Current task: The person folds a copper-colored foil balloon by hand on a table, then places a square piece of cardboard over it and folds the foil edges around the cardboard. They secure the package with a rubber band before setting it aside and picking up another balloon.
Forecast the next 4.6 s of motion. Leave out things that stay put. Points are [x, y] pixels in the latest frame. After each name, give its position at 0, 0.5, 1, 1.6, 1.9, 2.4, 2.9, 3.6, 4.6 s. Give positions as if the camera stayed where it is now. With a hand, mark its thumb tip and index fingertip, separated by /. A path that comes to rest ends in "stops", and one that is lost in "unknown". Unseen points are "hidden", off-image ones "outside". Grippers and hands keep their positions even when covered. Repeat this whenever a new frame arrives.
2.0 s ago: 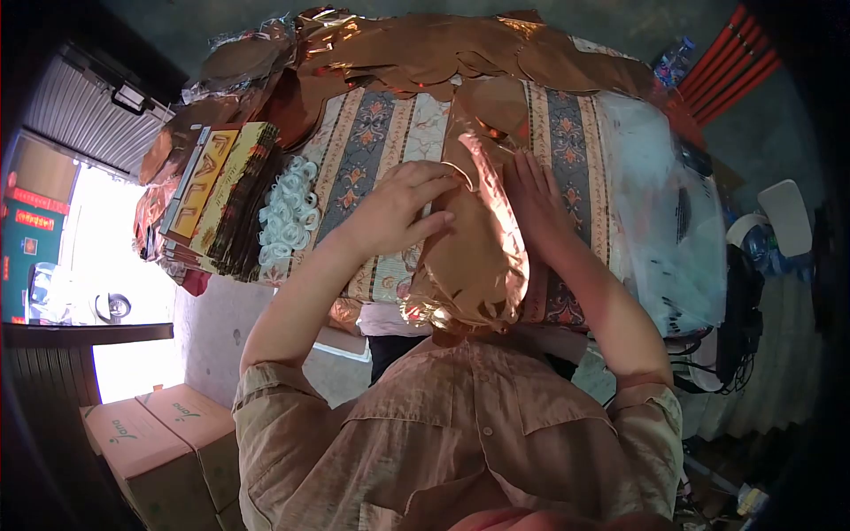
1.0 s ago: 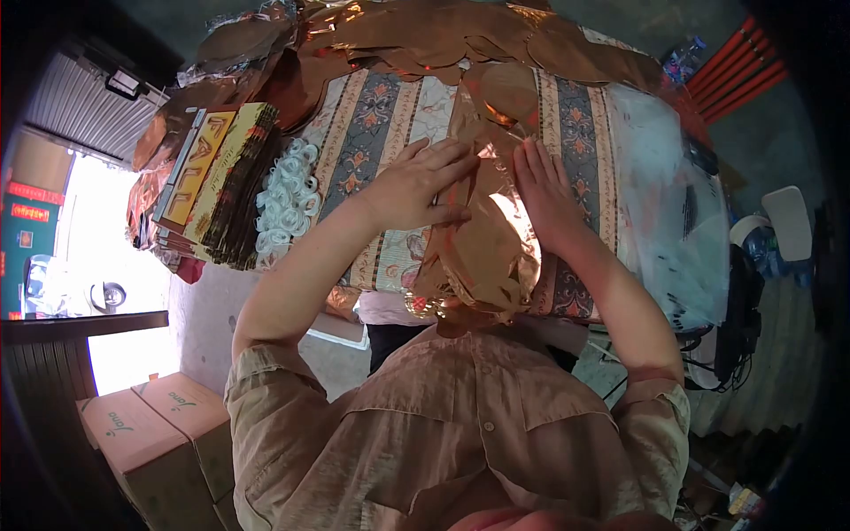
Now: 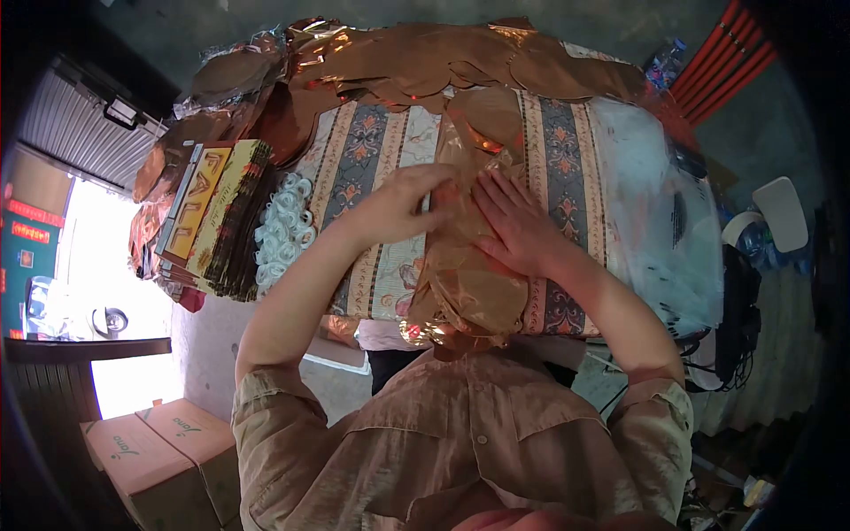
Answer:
copper foil balloon: [467, 226] [465, 221] [464, 244] [461, 279] [472, 277] [475, 274] [474, 215] [474, 217] [461, 209]
left hand: [446, 222]/[456, 176] [439, 127]/[447, 114] [404, 258]/[432, 237] [418, 326]/[435, 311] [418, 324]/[432, 309] [414, 296]/[426, 284] [434, 247]/[429, 252] [419, 268]/[431, 240] [417, 274]/[428, 254]
right hand: [479, 239]/[476, 186] [478, 240]/[477, 185] [476, 266]/[473, 208] [469, 321]/[469, 260] [520, 293]/[504, 247] [508, 301]/[498, 292] [510, 245]/[513, 243] [511, 242]/[511, 239] [485, 274]/[489, 215]

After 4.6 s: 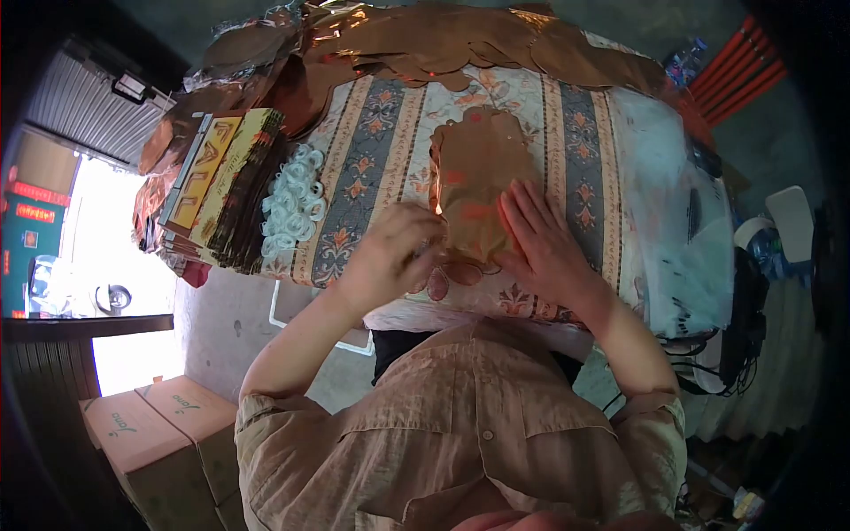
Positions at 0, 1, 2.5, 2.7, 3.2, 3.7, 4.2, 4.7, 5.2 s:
left hand: [430, 250]/[443, 229] [441, 229]/[434, 169] [441, 234]/[443, 179] stops
right hand: [500, 255]/[507, 194] [497, 254]/[503, 197] [539, 239]/[546, 235] [531, 240]/[539, 238] [529, 235]/[536, 238] [528, 238]/[532, 234] [529, 231]/[537, 231] [528, 225]/[533, 228] [535, 250]/[535, 250]

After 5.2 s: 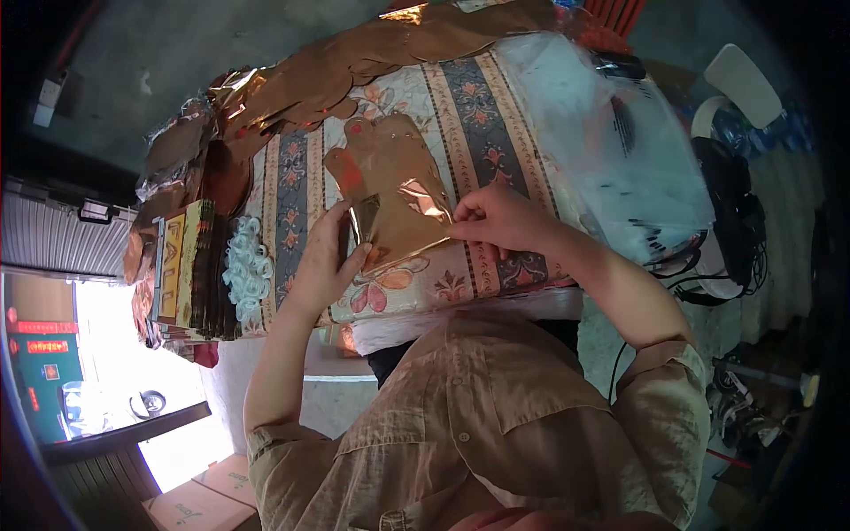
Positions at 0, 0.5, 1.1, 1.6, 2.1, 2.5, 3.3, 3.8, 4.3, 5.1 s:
copper foil balloon: [393, 194] [392, 192] [392, 190] [391, 191] [380, 196] [381, 199] [374, 194] [379, 193] [384, 190] [387, 195]
left hand: [365, 246]/[347, 203] [364, 248]/[346, 203] [366, 250]/[346, 205] [367, 251]/[347, 204] [367, 249]/[347, 202] [365, 249]/[345, 201] [347, 239]/[342, 212] [356, 240]/[351, 213] [385, 236]/[377, 203] [382, 242]/[374, 201]
right hand: [452, 233]/[457, 232] [448, 238]/[454, 218] [451, 236]/[435, 207] [451, 228]/[438, 203] [402, 218]/[390, 176] [401, 230]/[390, 180] unknown

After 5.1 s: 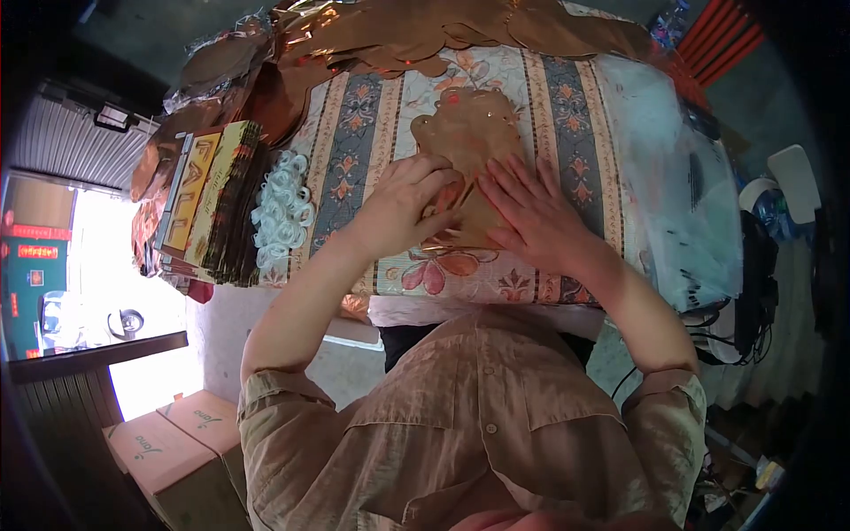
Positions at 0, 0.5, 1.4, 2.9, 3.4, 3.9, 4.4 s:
copper foil balloon: [469, 173] [468, 172] [481, 168] [472, 169] [468, 185] [469, 194] [481, 221]
left hand: [451, 221]/[455, 175] [431, 194]/[433, 158] [472, 216]/[481, 179] [402, 138]/[395, 133] [414, 163]/[415, 165] [410, 173]/[408, 169] [436, 237]/[447, 197]
right hand: [493, 232]/[485, 176] [492, 233]/[485, 175] [528, 186]/[526, 152] [506, 151]/[509, 145] [502, 158]/[507, 156] [504, 163]/[507, 157] [516, 190]/[516, 183]

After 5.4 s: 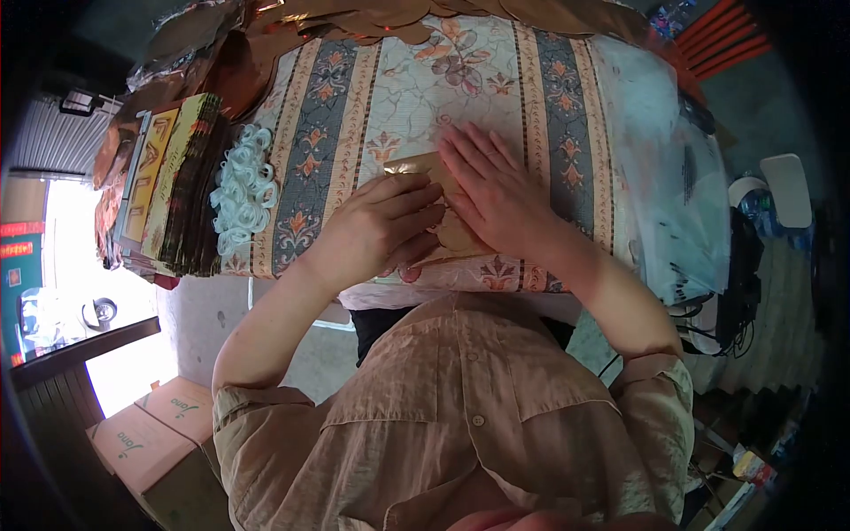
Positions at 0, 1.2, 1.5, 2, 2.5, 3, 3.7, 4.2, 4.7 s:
left hand: [425, 241]/[440, 211] [378, 196]/[394, 179] [380, 201]/[397, 189] [387, 202]/[401, 189] [406, 213]/[402, 186] [384, 206]/[401, 191] [384, 205]/[403, 185] [382, 203]/[403, 187] [381, 206]/[401, 195]

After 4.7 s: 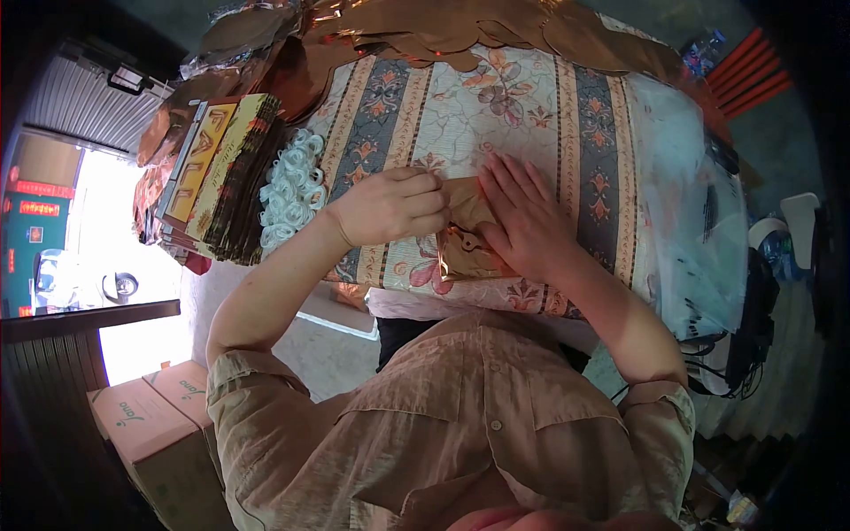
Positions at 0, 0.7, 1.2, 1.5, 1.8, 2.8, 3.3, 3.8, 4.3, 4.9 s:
copper foil balloon: [474, 228] [474, 228] [473, 228] [473, 227] [478, 253] [502, 251] [509, 149] [533, 142] [535, 144] [553, 141]
left hand: [423, 221]/[442, 213] [422, 234]/[447, 203] [429, 255]/[448, 210] [424, 258]/[443, 207] [428, 295]/[444, 238] [424, 262]/[428, 242] [445, 172]/[456, 190] [485, 176]/[482, 189] [498, 189]/[489, 195] [237, 168]/[223, 164]
right hand: [487, 221]/[486, 169] [484, 224]/[486, 169] [484, 224]/[486, 168] [482, 222]/[486, 168] [482, 244]/[482, 189] [582, 184]/[529, 186] [563, 180]/[539, 160] [549, 172]/[544, 159] [552, 174]/[545, 155] [571, 171]/[566, 159]

